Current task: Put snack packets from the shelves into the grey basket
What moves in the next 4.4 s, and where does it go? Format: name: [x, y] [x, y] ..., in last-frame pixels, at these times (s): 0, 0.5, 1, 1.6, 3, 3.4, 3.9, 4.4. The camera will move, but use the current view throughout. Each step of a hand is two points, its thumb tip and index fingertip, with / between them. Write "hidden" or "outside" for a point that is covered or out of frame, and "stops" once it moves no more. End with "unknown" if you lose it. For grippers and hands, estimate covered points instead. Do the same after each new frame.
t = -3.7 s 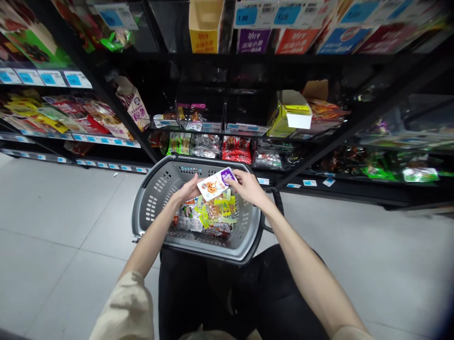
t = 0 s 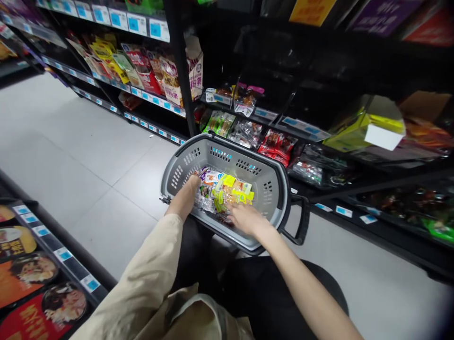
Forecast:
purple and white snack packet: [209, 177] [209, 177] [213, 177] [249, 174] [254, 163] hidden outside hidden
right hand: [229, 216]/[226, 209] [236, 211]/[232, 203] [246, 203]/[243, 194] [245, 183]/[253, 165] [267, 160]/[263, 158] unknown

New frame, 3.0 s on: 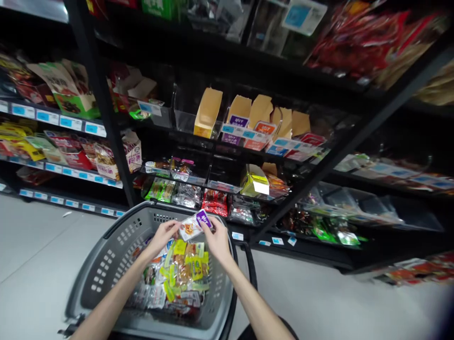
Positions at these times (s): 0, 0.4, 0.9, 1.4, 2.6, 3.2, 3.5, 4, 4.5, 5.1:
purple and white snack packet: [195, 226] [259, 113] [248, 112] hidden hidden hidden hidden hidden hidden hidden
yellow and clear snack packet: hidden hidden hidden hidden [191, 250] [198, 234] [204, 230] [207, 229] [198, 228] [198, 231]
left hand: [182, 223]/[182, 230] [174, 218]/[175, 226] [176, 224]/[177, 229] [175, 225]/[176, 228] unknown
right hand: [204, 221]/[201, 219] [272, 123]/[265, 116] [253, 112]/[249, 108] [236, 158]/[233, 153] [205, 264]/[202, 255] [203, 240]/[207, 224] [209, 224]/[211, 219] [213, 221]/[212, 221] [209, 223]/[210, 227] [208, 233]/[199, 229]

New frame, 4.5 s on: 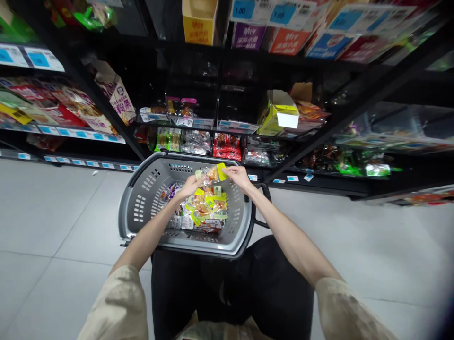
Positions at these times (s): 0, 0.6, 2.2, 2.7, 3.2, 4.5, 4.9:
yellow and clear snack packet: hidden hidden hidden hidden [208, 196] [212, 165] [209, 175]
right hand: [222, 169]/[223, 172] [222, 178]/[212, 175] [224, 200]/[219, 195] [222, 202]/[217, 196] [221, 203]/[217, 196] [211, 174]/[211, 175] [219, 168]/[220, 155]

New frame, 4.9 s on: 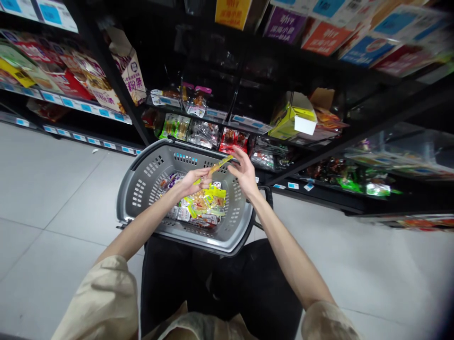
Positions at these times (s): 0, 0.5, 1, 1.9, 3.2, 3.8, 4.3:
yellow and clear snack packet: [215, 169] [216, 175] [218, 180] [320, 96] hidden hidden hidden
yellow and clear snack packet: hidden hidden hidden hidden [197, 188] [208, 159] [224, 167]
left hand: [210, 174]/[216, 171] [208, 164]/[220, 175] [213, 183]/[217, 176] [206, 179]/[207, 177] [200, 183]/[196, 183] [196, 158]/[187, 149] [218, 187]/[218, 176]
right hand: [227, 163]/[229, 150] [229, 163]/[228, 160] [226, 179]/[219, 176] [316, 100]/[317, 88] [223, 182]/[221, 175] [217, 167]/[221, 160] [233, 158]/[233, 158]

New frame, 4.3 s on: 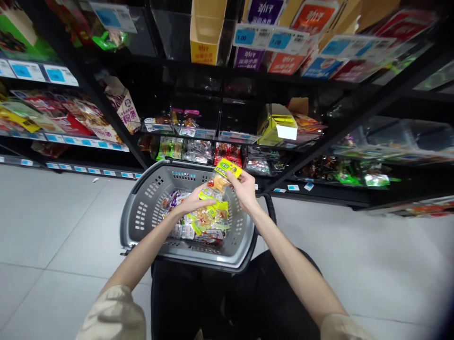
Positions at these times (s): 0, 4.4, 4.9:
left hand: [217, 201]/[216, 190] [191, 213]/[197, 209] [189, 212]/[197, 203]
right hand: [226, 172]/[226, 172] [218, 215]/[216, 208] [218, 213]/[217, 205]

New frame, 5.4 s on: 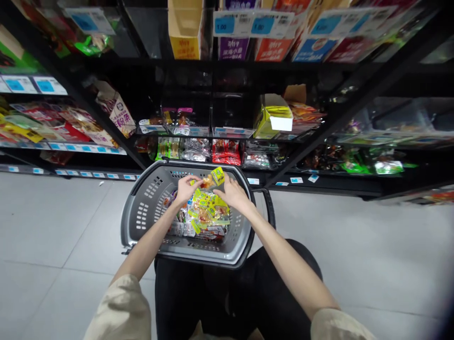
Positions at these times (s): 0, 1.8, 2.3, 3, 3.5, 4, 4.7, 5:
yellow and clear snack packet: [209, 180] [213, 183] [230, 160] hidden hidden hidden hidden hidden
yellow and clear snack packet: hidden hidden hidden hidden hidden [210, 205] [221, 184] [223, 184]
left hand: [202, 180]/[199, 181] [203, 187]/[203, 186] [198, 186]/[205, 189] [192, 210]/[193, 210] [195, 212]/[195, 211] [194, 211]/[196, 209] [209, 200]/[210, 202] [211, 204]/[212, 204]

